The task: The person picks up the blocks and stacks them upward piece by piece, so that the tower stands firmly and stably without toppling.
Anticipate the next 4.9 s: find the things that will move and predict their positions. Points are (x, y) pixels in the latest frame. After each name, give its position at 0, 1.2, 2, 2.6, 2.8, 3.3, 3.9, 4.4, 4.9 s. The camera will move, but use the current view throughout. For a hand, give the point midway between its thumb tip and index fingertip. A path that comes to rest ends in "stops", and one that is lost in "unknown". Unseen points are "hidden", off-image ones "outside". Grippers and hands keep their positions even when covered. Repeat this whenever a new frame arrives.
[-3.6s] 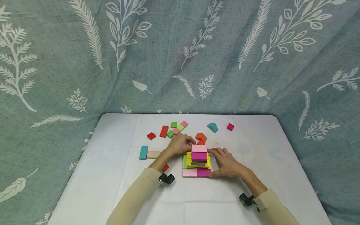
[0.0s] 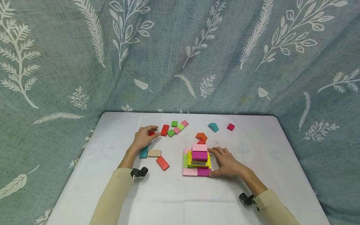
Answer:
red rectangular block: (165, 130) (197, 142) (200, 145) stops
red rectangular block: (163, 163) (163, 163) (163, 163) (163, 163) (163, 163) (173, 152) (197, 156) (199, 155) (200, 155)
left hand: (152, 130) (185, 142) (189, 146) (158, 158) (155, 162) (164, 153) (187, 156) (191, 156) (191, 155)

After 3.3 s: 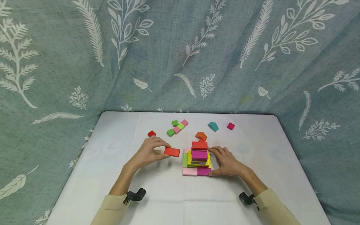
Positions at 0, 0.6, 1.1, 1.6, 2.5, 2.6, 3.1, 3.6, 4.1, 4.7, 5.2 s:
red rectangular block: (172, 152) (196, 156) (199, 154) stops
left hand: (164, 153) (187, 156) (191, 155) (191, 155) (192, 154) (192, 154) (192, 154) (184, 152) (180, 159) stops

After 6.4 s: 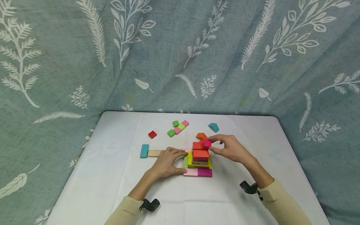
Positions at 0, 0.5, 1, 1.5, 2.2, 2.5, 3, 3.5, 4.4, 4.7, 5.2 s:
green square block: (172, 133) (172, 133) (172, 133) (172, 133) (172, 133) (172, 133) (171, 130) (172, 130) (197, 145) stops
left hand: (180, 162) (180, 161) (180, 162) (180, 161) (178, 154) (167, 136) (164, 130) (167, 131) (191, 145) (190, 142) (170, 130)
right hand: (201, 145) (199, 146) (202, 140) (203, 151) (202, 161) stops

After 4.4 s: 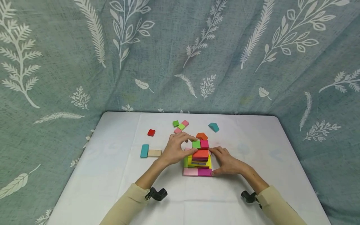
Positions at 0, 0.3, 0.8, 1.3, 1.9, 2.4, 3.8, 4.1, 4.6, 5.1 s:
pink square block: (178, 131) (178, 131) (178, 131) (177, 132) (190, 150) (196, 152) stops
lime green square block: (182, 126) (182, 126) (182, 126) (182, 126) (182, 126) (182, 126) (182, 126) (181, 126) (183, 123) (208, 152)
left hand: (190, 145) (189, 142) (170, 130) (170, 133) (183, 150) (188, 153) (175, 127) (176, 126) (178, 124) (203, 152)

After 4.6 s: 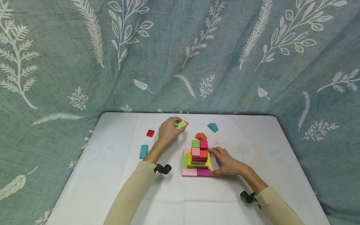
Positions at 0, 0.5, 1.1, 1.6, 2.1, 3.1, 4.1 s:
lime green square block: (182, 124) (208, 153) (207, 153) stops
green square block: (176, 124) (176, 124) (176, 124) (176, 124) (176, 124) (175, 124) (195, 143)
left hand: (177, 124) (202, 152) (201, 154) (201, 153) (201, 152) (171, 122) (191, 143)

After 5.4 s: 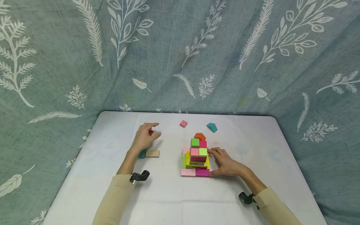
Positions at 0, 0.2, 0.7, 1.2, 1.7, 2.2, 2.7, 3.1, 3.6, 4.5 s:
red square block: (151, 132) (151, 132) (164, 129) (204, 142) stops
pink square block: (183, 124) (183, 124) (183, 124) (183, 124) (183, 124) (183, 124) (183, 124) (184, 124) (186, 124) (195, 152)
left hand: (154, 129) (145, 132) (159, 130) (198, 142) (198, 144) (195, 138) (180, 123) (178, 123) (181, 125) (189, 153)

